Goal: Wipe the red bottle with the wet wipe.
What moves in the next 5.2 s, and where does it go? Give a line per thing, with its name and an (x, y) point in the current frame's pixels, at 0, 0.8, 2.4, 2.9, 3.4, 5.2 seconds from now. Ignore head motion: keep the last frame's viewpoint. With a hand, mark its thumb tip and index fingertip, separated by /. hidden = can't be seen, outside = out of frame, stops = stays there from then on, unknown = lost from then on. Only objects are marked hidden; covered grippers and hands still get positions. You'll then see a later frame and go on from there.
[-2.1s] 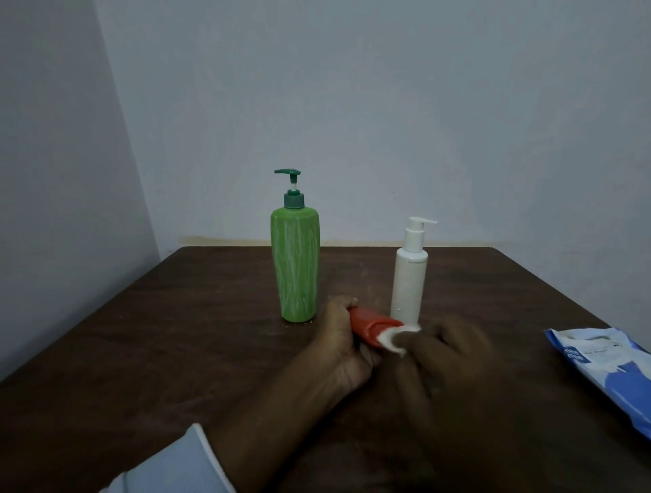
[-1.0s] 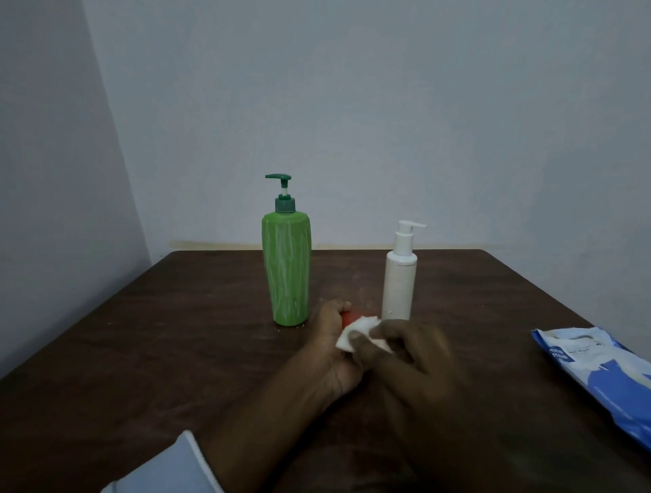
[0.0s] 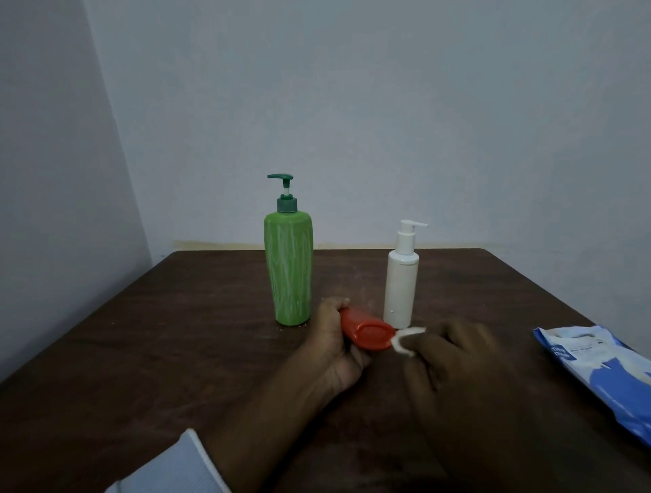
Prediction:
red bottle: (364, 327) (365, 324) hidden (393, 353) (398, 356) (399, 355)
white wet wipe: (405, 340) (366, 376) (378, 317) (394, 333) (411, 349) hidden
left hand: (359, 299)/(369, 315) (365, 279)/(373, 308) (403, 331)/(418, 320) (414, 352)/(425, 324) (415, 358)/(428, 326) (409, 286)/(422, 300)
right hand: (407, 356)/(398, 341) (381, 389)/(367, 387) (410, 345)/(387, 315) unknown

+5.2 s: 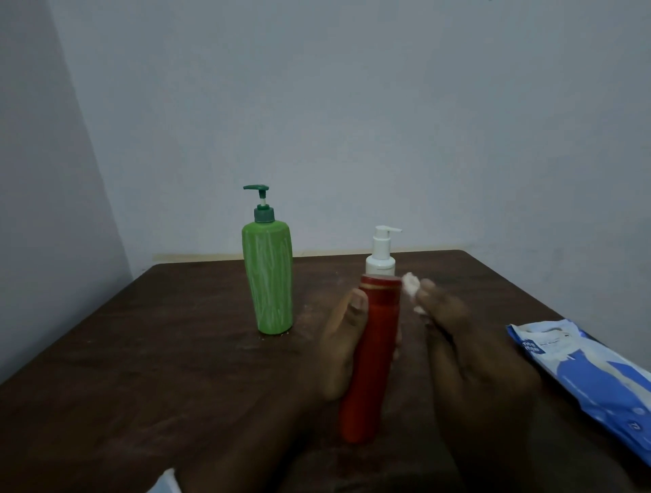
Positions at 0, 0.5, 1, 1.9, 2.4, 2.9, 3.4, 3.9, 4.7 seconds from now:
red bottle: (371, 358) (371, 354) (372, 350) (366, 334) (363, 327) (344, 309) (348, 312) (340, 313) (347, 313)
white wet wipe: hidden hidden (406, 284) (393, 293) (386, 298) (376, 321) (382, 317) (326, 265) (348, 261)

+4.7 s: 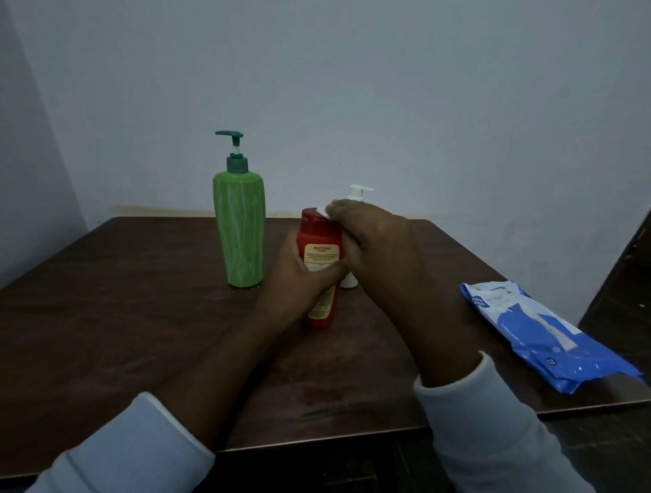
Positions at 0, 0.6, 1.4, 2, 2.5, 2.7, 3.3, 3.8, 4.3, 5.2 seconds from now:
red bottle: (320, 264) (318, 265) (323, 283) (311, 273) (302, 269) (305, 270) (299, 249) (301, 252) (301, 240) (303, 237)
white wet wipe: (324, 211) (301, 215) (316, 211) (292, 351) (303, 276) (294, 352) (348, 305) (347, 325) (352, 321) (359, 317)
left hand: (347, 266)/(325, 234) (348, 267)/(326, 228) (320, 232)/(335, 251) (292, 222)/(324, 258) (283, 219)/(319, 251) (285, 219)/(317, 255) (301, 246)/(300, 224) (300, 282)/(297, 249) (300, 274)/(292, 244) (303, 270)/(293, 246)
right hand: (347, 230)/(334, 207) (329, 230)/(309, 212) (339, 222)/(324, 204) (320, 365)/(291, 359) (333, 308)/(302, 280) (332, 377)/(299, 349) (371, 303)/(344, 298) (364, 323)/(336, 313) (363, 314)/(337, 305) (372, 313)/(349, 306)

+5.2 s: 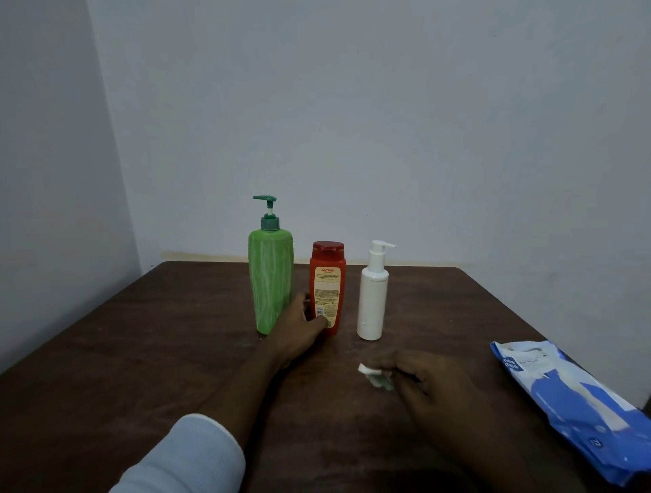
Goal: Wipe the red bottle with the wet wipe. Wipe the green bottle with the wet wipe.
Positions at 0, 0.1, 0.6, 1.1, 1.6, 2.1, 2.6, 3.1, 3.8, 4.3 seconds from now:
green pump bottle: (271, 275) (271, 275) (271, 275) (271, 275) (271, 275) (271, 275) (268, 277) (323, 363) (334, 391) (333, 393)
white wet wipe: (374, 376) (375, 376) (376, 376) (379, 374) (372, 378) (380, 373) (378, 362) (391, 340) (314, 383) (276, 400)
left hand: (326, 320)/(318, 295) (329, 321)/(318, 295) (343, 321)/(300, 268) (353, 302)/(313, 233) (286, 215)/(289, 153) (270, 231)/(285, 215) (271, 237)/(273, 216) (264, 365)/(243, 355) (272, 429)/(260, 397) (273, 440)/(258, 409)
right hand: (388, 373)/(364, 365) (388, 370)/(365, 366) (389, 372)/(362, 360) (392, 366)/(367, 359) (386, 361)/(363, 349) (397, 373)/(370, 360) (399, 364)/(368, 348) (410, 346)/(390, 320) (326, 421)/(310, 395) (285, 433)/(277, 403)

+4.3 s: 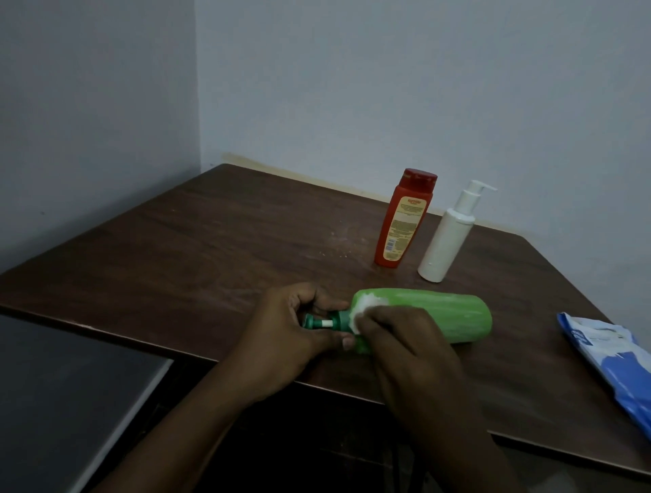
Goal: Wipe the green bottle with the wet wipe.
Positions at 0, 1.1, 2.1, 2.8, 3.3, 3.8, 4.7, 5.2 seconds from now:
white wet wipe: (365, 310) (365, 296) (407, 294) (429, 290) (398, 291) (474, 300) (379, 311) (476, 309)
left hand: (354, 343)/(345, 314) (357, 350)/(350, 321) (364, 351)/(352, 317) (367, 347)/(365, 311) (361, 343)/(359, 306) (351, 318)/(349, 301) (351, 305)/(352, 307) (354, 308)/(353, 306)
right hand: (373, 340)/(363, 313) (373, 330)/(361, 302) (414, 335)/(401, 310) (449, 314)/(429, 300) (419, 317)/(398, 298) (495, 307)/(472, 292) (381, 333)/(370, 307) (486, 320)/(473, 307)

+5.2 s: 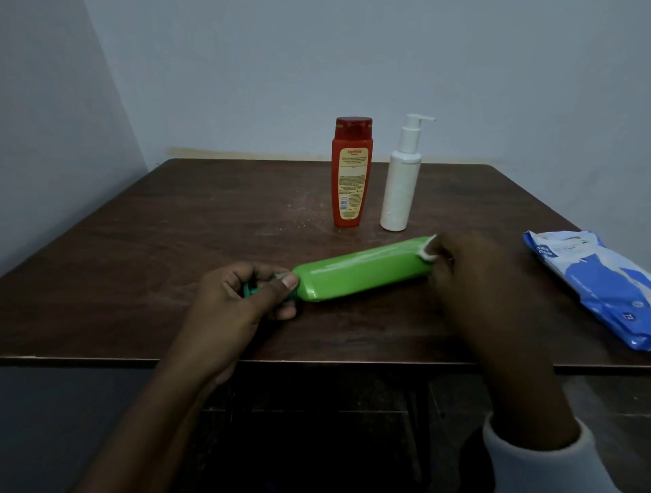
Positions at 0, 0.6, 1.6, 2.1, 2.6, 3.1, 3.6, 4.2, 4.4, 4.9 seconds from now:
green pump bottle: (355, 271) (356, 277) (357, 281) (368, 277) (364, 278) (360, 285) (364, 276) (364, 255) (388, 233) (438, 224)
white wet wipe: (427, 250) (381, 256) (390, 251) (291, 272) (289, 280) (354, 273) (308, 270) (434, 248) (427, 254) (473, 216)
left hand: (292, 278)/(295, 277) (292, 285)/(291, 275) (295, 303)/(289, 272) (296, 300)/(289, 270) (295, 306)/(284, 279) (295, 311)/(285, 278) (295, 313)/(287, 281) (298, 255)/(290, 220) (358, 157)/(340, 151) (441, 127)/(455, 109)
right hand: (438, 258)/(424, 249) (391, 262)/(379, 251) (409, 259)/(389, 246) (317, 281)/(295, 271) (303, 287)/(280, 271) (374, 296)/(349, 266) (334, 295)/(306, 266) (448, 253)/(434, 248) (445, 245)/(430, 255) (489, 211)/(484, 191)

